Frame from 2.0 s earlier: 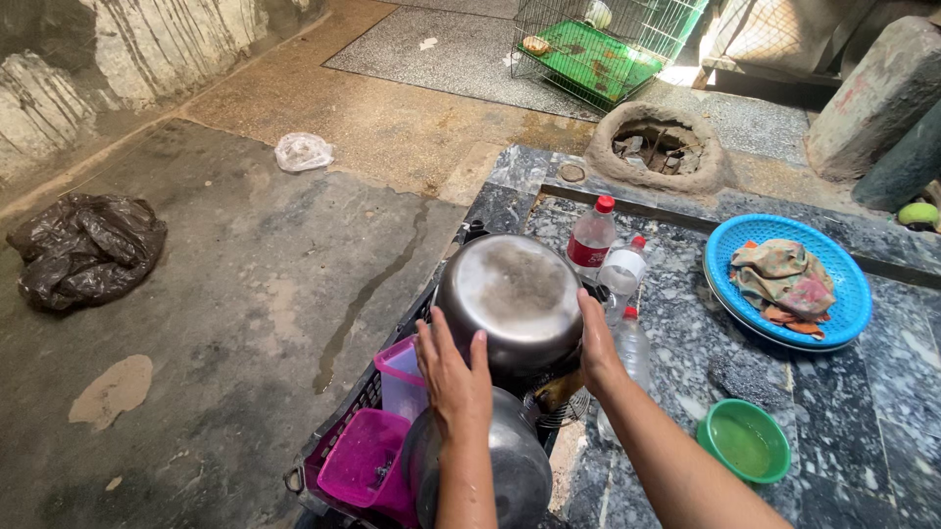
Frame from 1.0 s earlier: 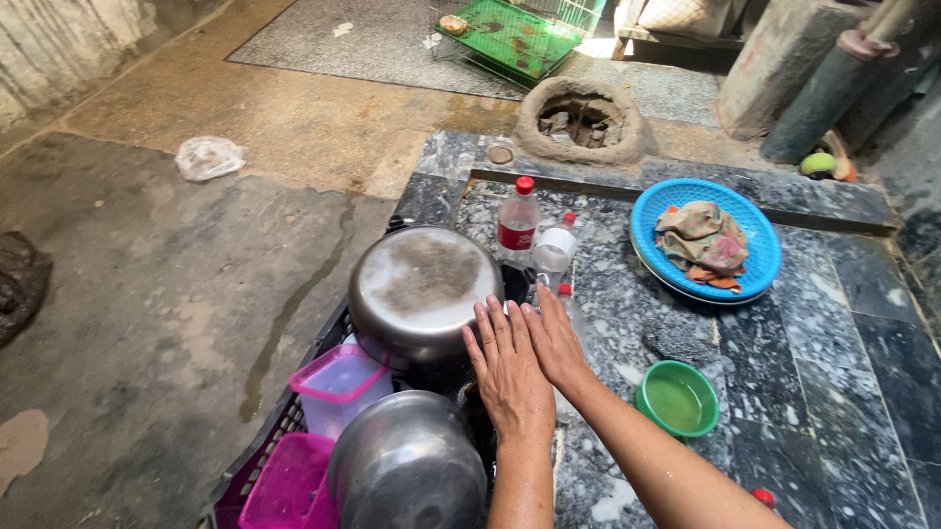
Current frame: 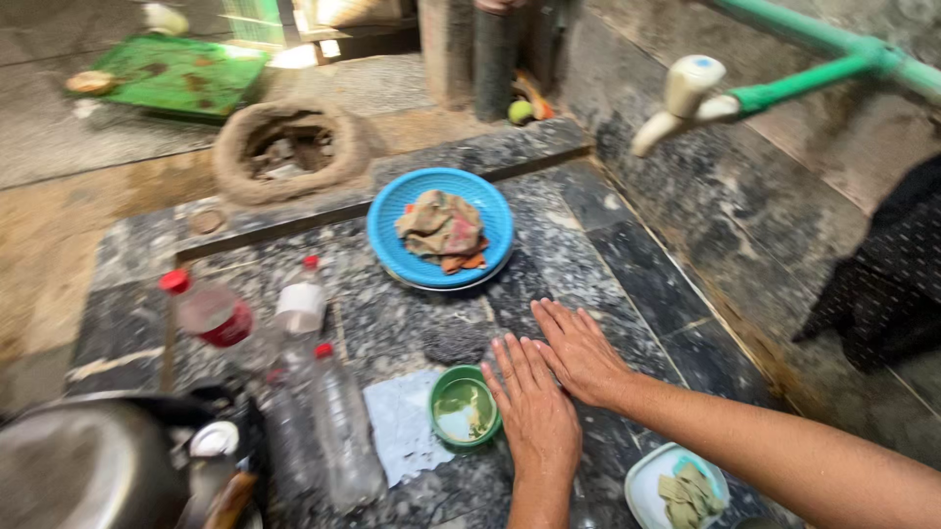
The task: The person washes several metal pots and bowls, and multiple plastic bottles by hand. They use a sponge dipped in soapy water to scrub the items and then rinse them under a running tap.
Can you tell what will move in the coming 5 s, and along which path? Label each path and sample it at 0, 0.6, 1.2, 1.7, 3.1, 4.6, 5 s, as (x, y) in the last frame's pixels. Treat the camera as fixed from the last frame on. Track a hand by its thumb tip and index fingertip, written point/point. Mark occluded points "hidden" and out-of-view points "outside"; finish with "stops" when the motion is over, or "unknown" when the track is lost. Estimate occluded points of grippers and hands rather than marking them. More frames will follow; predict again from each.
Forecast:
small steel bowl: hidden (779, 522) hidden hidden (684, 425) (616, 346) (621, 339)
white soap dish with green soap: (676, 489) (676, 489) (678, 434) (638, 395) (607, 405) (674, 444) (679, 456)
yellow-green scrubbing cloth: (687, 497) (687, 497) (687, 497) (637, 404) (582, 439) (627, 363) (602, 362)
left hand: (556, 387)/(523, 342) (637, 438)/(620, 390) (639, 458)/(629, 438) (612, 440)/(595, 415) (563, 457)/(550, 428) (618, 488)/(614, 463) (624, 465)/(618, 444)
right hand: (539, 345)/(537, 302) (627, 360)/(629, 316) (687, 394)/(670, 357) (651, 428)/(631, 406) (695, 392)/(695, 394) (640, 348)/(631, 343) (595, 383)/(597, 364)

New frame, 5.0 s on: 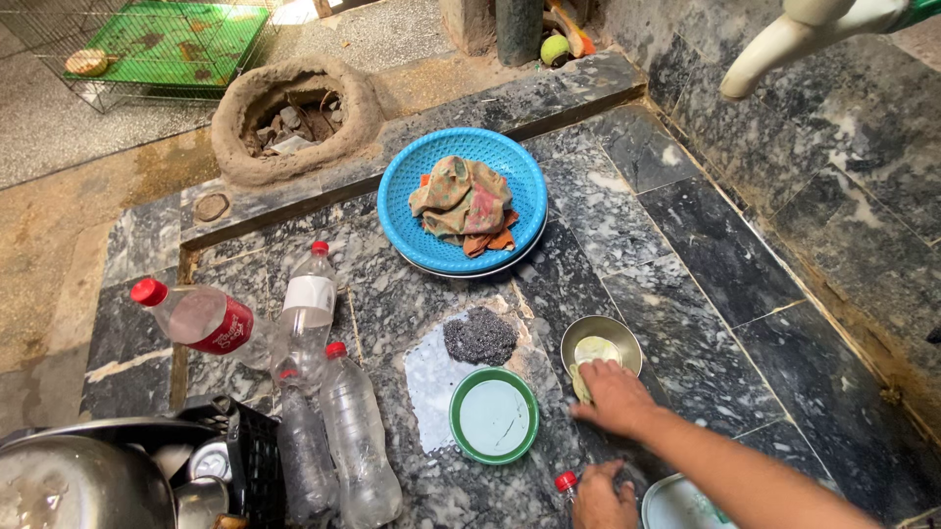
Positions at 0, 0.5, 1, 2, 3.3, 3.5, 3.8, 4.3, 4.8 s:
small steel bowl: (601, 350) (564, 372) (519, 383) (488, 424) (494, 430) (516, 420) (525, 406) (535, 407) (570, 395)
yellow-green scrubbing cloth: (591, 364) (581, 351) (512, 395) (508, 423) (535, 432) (516, 410) (540, 446) (528, 371) (555, 346)
left hand: (627, 487)/(619, 462) (534, 384)/(526, 377) (472, 379)/(478, 372) (450, 417)/(458, 409) (471, 435)/(470, 420) (484, 423)/(479, 396) (488, 411)/(479, 386) (545, 410)/(536, 381) (599, 430)/(575, 379)
right hand: (581, 398)/(582, 375) (568, 370)/(564, 360) (512, 443)/(508, 406) (552, 455)/(487, 429) (556, 438)/(512, 429) (539, 439)/(492, 421) (550, 437)/(518, 413) (524, 401)/(511, 381) (539, 357)/(538, 344)

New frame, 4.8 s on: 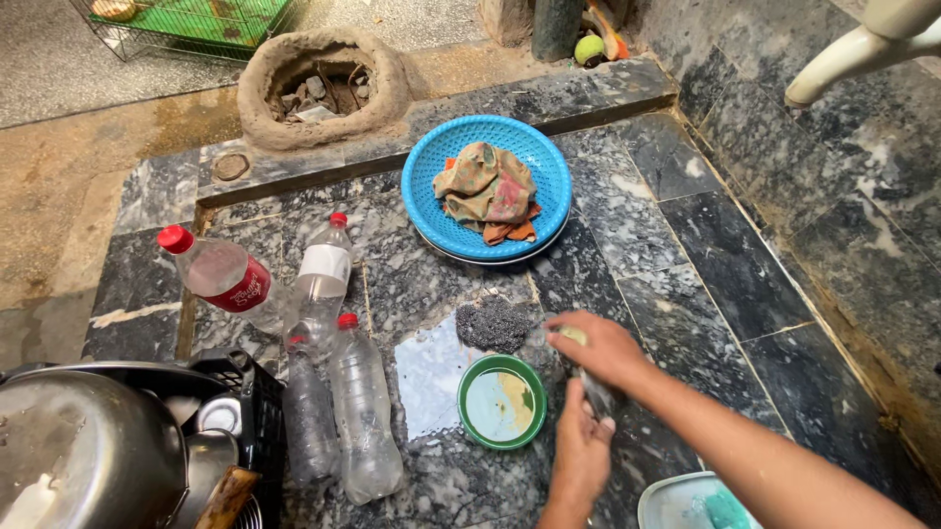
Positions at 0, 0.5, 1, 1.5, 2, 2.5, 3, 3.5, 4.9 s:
green plastic bowl: (501, 401) (506, 394) (620, 402) (638, 406) (627, 411) (622, 380) (605, 371) (615, 364) (567, 369)
small steel bowl: (591, 382) (650, 345) (664, 318) stops
yellow-green scrubbing cloth: (570, 335) (694, 360) (605, 376) (601, 359) (641, 351) (594, 378) (614, 368) (574, 372) (586, 360)
left hand: (613, 420)/(594, 368) (533, 441)/(533, 433) (605, 401)/(599, 386) (598, 400)/(605, 380) (574, 406)/(614, 404) (565, 386)/(561, 372) (558, 370)/(550, 348) (560, 375)/(555, 353) (532, 380)/(509, 349)
right hand: (558, 342)/(556, 331) (678, 355)/(670, 347) (624, 369)/(614, 353) (615, 355)/(601, 346) (646, 331)/(629, 332) (594, 423)/(573, 406) (601, 385)/(595, 364) (591, 371)/(581, 341) (609, 407)/(582, 377)

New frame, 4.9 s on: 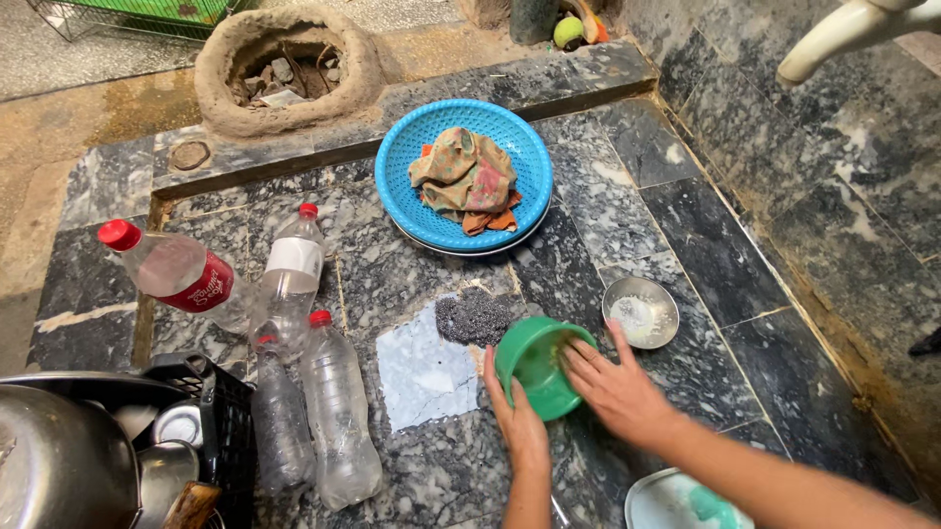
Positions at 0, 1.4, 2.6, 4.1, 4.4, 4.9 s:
green plastic bowl: (544, 367) (576, 374) (618, 372) (644, 372) (657, 370) (693, 375)
yellow-green scrubbing cloth: (566, 354) (566, 396) (580, 368) (635, 407) (665, 394) (696, 354)
left hand: (512, 376)/(489, 345) (533, 380)/(526, 357) (565, 372)/(558, 350) (607, 364)/(590, 339) (615, 361)/(609, 329) (650, 360)/(620, 337)
right hand: (589, 400)/(563, 371) (593, 407)/(594, 402) (577, 372)/(585, 341) (653, 420)/(642, 392) (662, 423)/(657, 398) (675, 436)/(655, 390)

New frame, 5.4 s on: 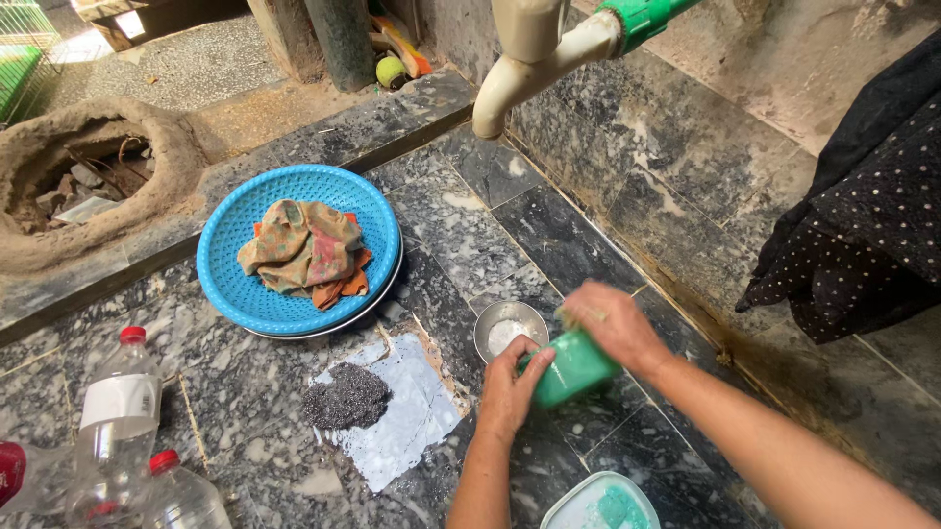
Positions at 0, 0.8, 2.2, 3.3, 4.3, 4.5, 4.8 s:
green plastic bowl: (572, 367) (556, 359) (505, 323) (500, 302) (513, 336) stops
yellow-green scrubbing cloth: (570, 316) (533, 309) (493, 329) (490, 300) (503, 306) stops
cream plastic tap knob: (529, 26) (529, 26) (529, 26) (524, 17) (518, 23) (514, 31) (521, 44)
left hand: (551, 354)/(540, 363) (570, 375)/(552, 337) (508, 368)/(513, 358) (498, 341)/(499, 334) (495, 322)/(501, 321) (493, 291)/(500, 280) (477, 349)/(465, 343)
right hand: (560, 323)/(559, 326) (527, 302)/(540, 317) (484, 274)/(493, 273) outside outside outside outside/(495, 12)

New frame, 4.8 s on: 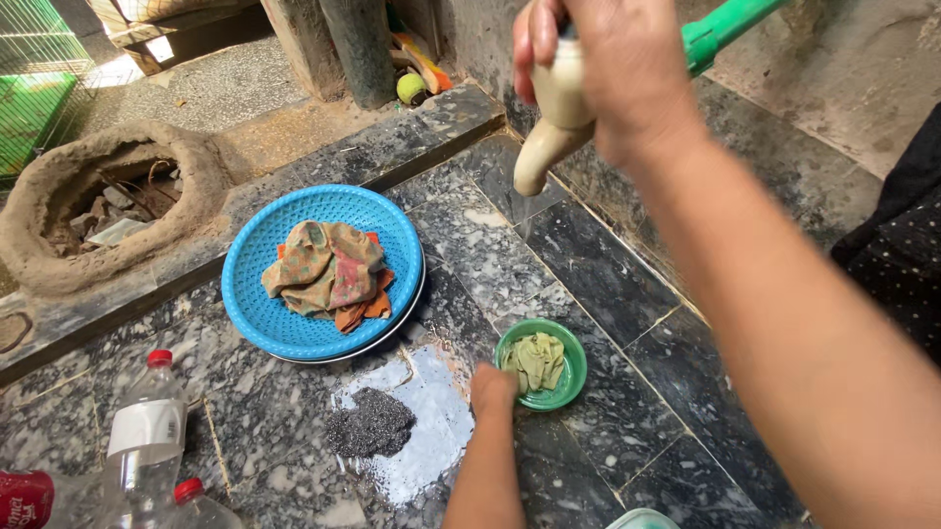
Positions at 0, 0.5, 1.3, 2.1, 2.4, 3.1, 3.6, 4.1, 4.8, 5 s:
green plastic bowl: (541, 364) (525, 342) (545, 344) (545, 344) (545, 344) (508, 318) (510, 306) (517, 302) (523, 296) (527, 291)
yellow-green scrubbing cloth: (535, 361) (535, 361) (535, 361) (535, 361) (535, 361) hidden hidden (513, 301) (510, 279) (504, 290)
cream plastic tap knob: (565, 78) (584, 45) (582, 32) (558, 78) (570, 39) (580, 35) (566, 60) (591, 40) stops
left hand: (507, 373)/(493, 366) (496, 334)/(482, 320) (516, 300)/(517, 287) (509, 267)/(517, 275) (515, 297)/(519, 285) (522, 314)/(505, 303) (521, 325)/(523, 318) (522, 340)/(525, 330) (479, 296)/(487, 288) (476, 288)/(482, 279)
right hand: outside/(543, 53) (520, 78)/(541, 55) (524, 37)/(530, 39) (548, 80)/(564, 31) (538, 86)/outside (542, 214)/(538, 225) (545, 58)/(543, 7) (593, 252)/(574, 224) (516, 321)/(498, 300) (518, 315)/(491, 290)

